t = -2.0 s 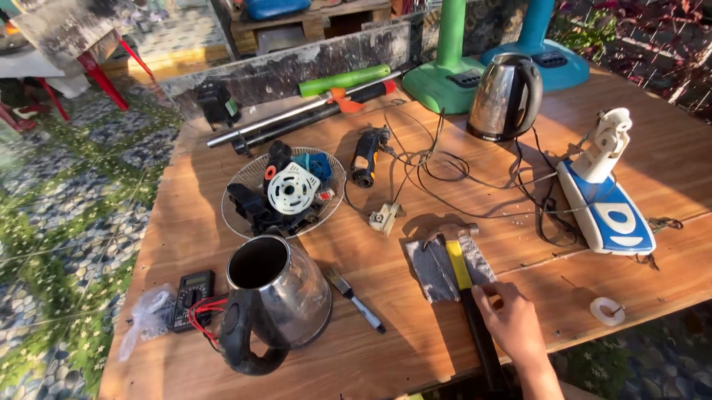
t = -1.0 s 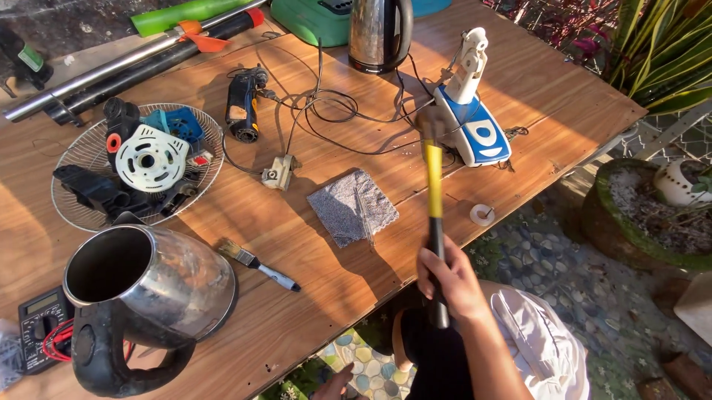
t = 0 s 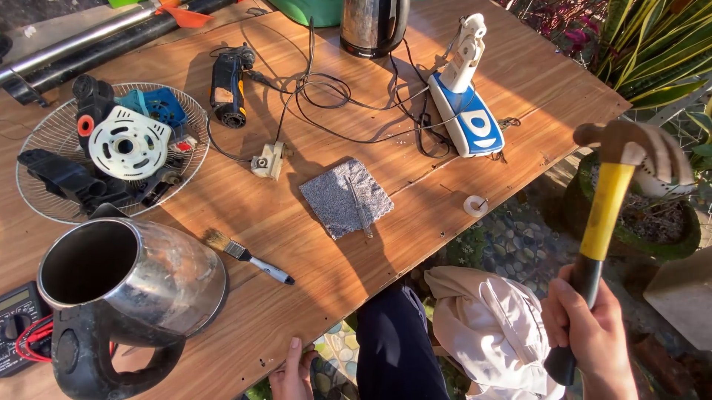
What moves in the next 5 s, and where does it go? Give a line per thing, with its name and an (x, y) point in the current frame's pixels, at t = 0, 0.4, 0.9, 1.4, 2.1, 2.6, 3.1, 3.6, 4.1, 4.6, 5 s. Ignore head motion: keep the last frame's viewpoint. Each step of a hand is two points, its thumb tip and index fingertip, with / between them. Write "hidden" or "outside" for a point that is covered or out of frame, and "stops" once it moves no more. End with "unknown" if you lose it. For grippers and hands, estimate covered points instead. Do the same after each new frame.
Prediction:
claw hammer with yellow and black handle: (592, 253) (521, 261) (564, 257) (516, 266) (525, 255) (533, 258) (524, 262) (486, 248) (366, 186) (374, 152) (378, 153)
left hand: (293, 335)/(288, 334) (293, 335)/(284, 332) (292, 335)/(282, 330) (293, 336)/(288, 330) (295, 336)/(302, 334) (295, 336)/(290, 330) (295, 335)/(292, 330) (300, 336)/(303, 328) (298, 334)/(311, 347) (300, 335)/(309, 331) (299, 334)/(307, 329)
right hand: (552, 282)/(555, 286) (502, 284)/(506, 292) (528, 284)/(533, 287) (503, 285)/(511, 292) (508, 283)/(515, 290) (513, 283)/(525, 296) (509, 284)/(517, 297) (471, 269)/(484, 293) (359, 205)/(381, 211) (367, 171)/(388, 162) (347, 150)/(353, 148)

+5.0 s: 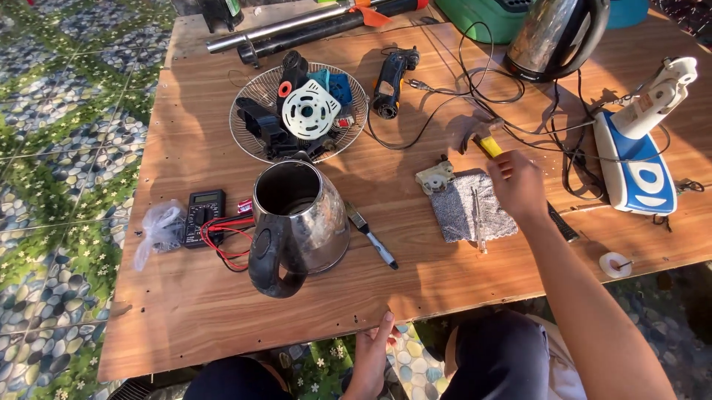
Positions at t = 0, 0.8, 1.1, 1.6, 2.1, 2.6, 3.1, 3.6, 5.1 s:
lidless steel kettle with black handle: (299, 220) (299, 220) (299, 220) (299, 220) (299, 220) (309, 238) (315, 247) (300, 232) (667, 157)
small beige plastic part: (435, 177) (435, 177) (452, 159) (431, 138) (411, 156) stops
clear tester screwdriver: (478, 219) (488, 204) (516, 199) (498, 189) (445, 181) (384, 233) (399, 222) (408, 205) (410, 212)
left hand: (390, 312)/(395, 312) (453, 213)/(442, 194) (439, 183)/(432, 155) (441, 144)/(421, 133) (297, 272)/(238, 264) (294, 299)/(271, 296) (311, 317)/(287, 300) (279, 291)/(259, 298) unknown
right hand: (489, 164)/(494, 164) (485, 211)/(489, 212) (523, 196)/(519, 193) (504, 189)/(503, 184) (437, 206)/(449, 189) (405, 253)/(402, 240) (411, 246)/(411, 233) (411, 221)/(412, 215) (697, 232)/(688, 254)

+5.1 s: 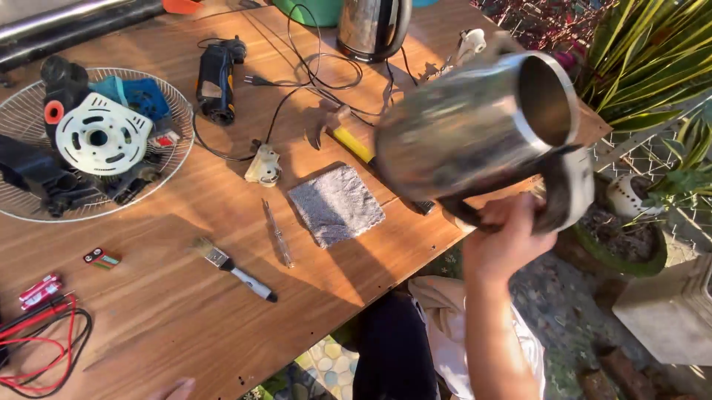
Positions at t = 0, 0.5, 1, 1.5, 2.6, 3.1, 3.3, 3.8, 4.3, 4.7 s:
lidless steel kettle with black handle: (484, 133) (581, 90) (559, 103) (559, 103) (559, 103) (559, 103) (559, 103) (559, 103) (559, 103) hidden
small paintbrush: (235, 270) (235, 270) (235, 270) (235, 270) (195, 345) (176, 369) (170, 378) (155, 397) outside outside
blue and white lamp base with cord: (467, 53) (467, 53) (467, 53) (467, 53) (467, 53) (459, 115) (460, 116) (448, 90) (170, 245) (156, 282)
right hand: (518, 195)/(516, 217) (601, 101)/(614, 99) (502, 154)/(533, 145) (257, 274)/(276, 270) (233, 359)/(226, 344) (446, 143)/(485, 121) (449, 154)/(494, 131) (455, 131)/(494, 117) (231, 292)/(274, 234) (184, 331)/(231, 278)

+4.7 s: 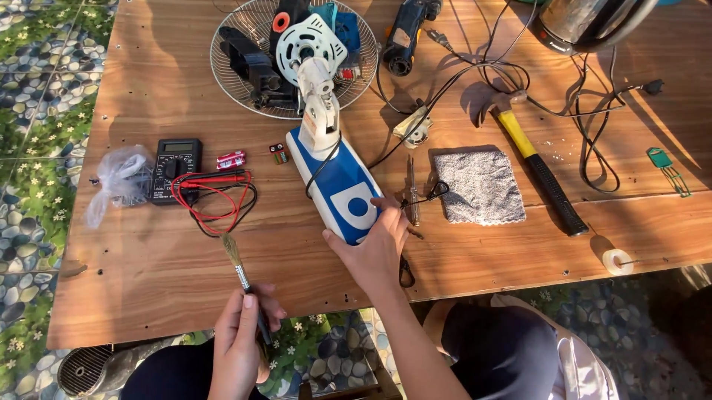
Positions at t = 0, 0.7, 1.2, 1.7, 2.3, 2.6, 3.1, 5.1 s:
small paintbrush: (247, 289) (336, 279) (398, 195) (398, 177) (380, 211) (358, 238) (372, 208) (384, 195)
blue and white lamp base with cord: (336, 181) (333, 201) stops
left hand: (248, 297)/(274, 292) (343, 293)/(368, 286) (332, 242)/(299, 230) (348, 254)/(307, 226) (348, 279)/(306, 218) (327, 285)/(296, 234) (327, 285)/(292, 269) unknown
right hand: (326, 232)/(371, 207) (365, 317)/(369, 292) (424, 184)/(416, 184) (418, 183)/(414, 176) (406, 213)/(397, 204) (375, 226)/(367, 222) (396, 204)/(386, 212) (412, 183)/(403, 189)

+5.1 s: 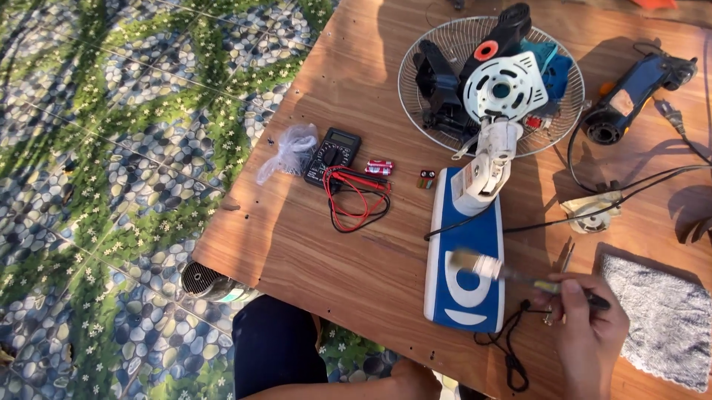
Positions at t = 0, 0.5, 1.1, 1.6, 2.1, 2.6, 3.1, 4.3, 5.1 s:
small paintbrush: (521, 278) (514, 268) (515, 269) (532, 281) (524, 291) (532, 286) (595, 270) (697, 319) (637, 277)
red test probe with lead: (363, 182) (363, 182) (363, 182) (363, 182) (370, 187) (316, 181) (425, 287) (659, 319) (590, 300)
black test probe with lead: (364, 177) (364, 177) (364, 177) (364, 177) (366, 181) (319, 178) (428, 278) (385, 232) (456, 352)
right hand: (563, 283)/(547, 282) (552, 284)/(540, 284) (568, 275)/(550, 275) (578, 287)/(562, 294) (573, 291)/(554, 294) (601, 292)/(573, 286) (623, 290)/(606, 280) (671, 312)/(686, 325) (609, 293)/(627, 299)

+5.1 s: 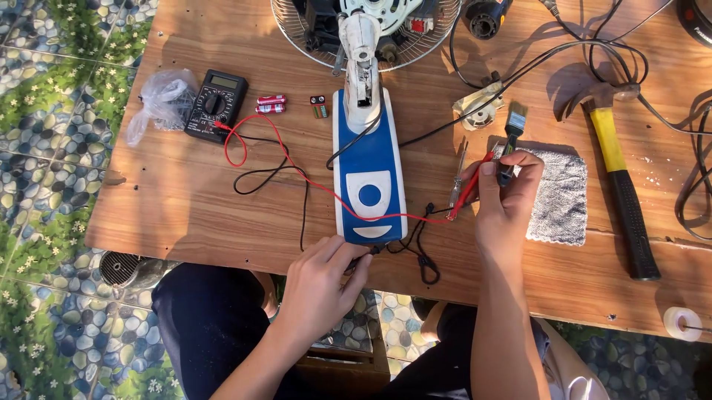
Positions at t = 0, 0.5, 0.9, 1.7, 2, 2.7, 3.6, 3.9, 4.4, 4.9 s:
small paintbrush: (510, 144) (458, 111) (463, 92) (421, 80) (430, 90) (512, 92) (509, 93) (508, 86) (440, 93) (529, 84)
red test probe with lead: (475, 178) (434, 135) (425, 122) (383, 100) (400, 111) (491, 122) (486, 120) (487, 108) (412, 137) (347, 98)
black test probe with lead: (362, 256) (281, 106) (275, 106) (307, 104) (315, 96) (361, 84) (365, 81) (360, 100) stops
left hand: (367, 259)/(364, 258) (276, 122)/(279, 110) (286, 117)/(283, 114) (306, 132)/(313, 126) (303, 108)/(325, 108) (338, 123)/(356, 122) (353, 119)/(366, 100) (354, 106)/(347, 92) (422, 174)/(408, 158) (348, 121)/(344, 106)
right hand: (490, 166)/(504, 167) (443, 152)/(450, 142) (447, 131)/(455, 126) (405, 119)/(425, 115) (427, 123)/(439, 121) (499, 133)/(521, 133) (491, 133)/(515, 132) (481, 133)/(509, 129) (411, 155)/(459, 138) (510, 116)/(527, 124)

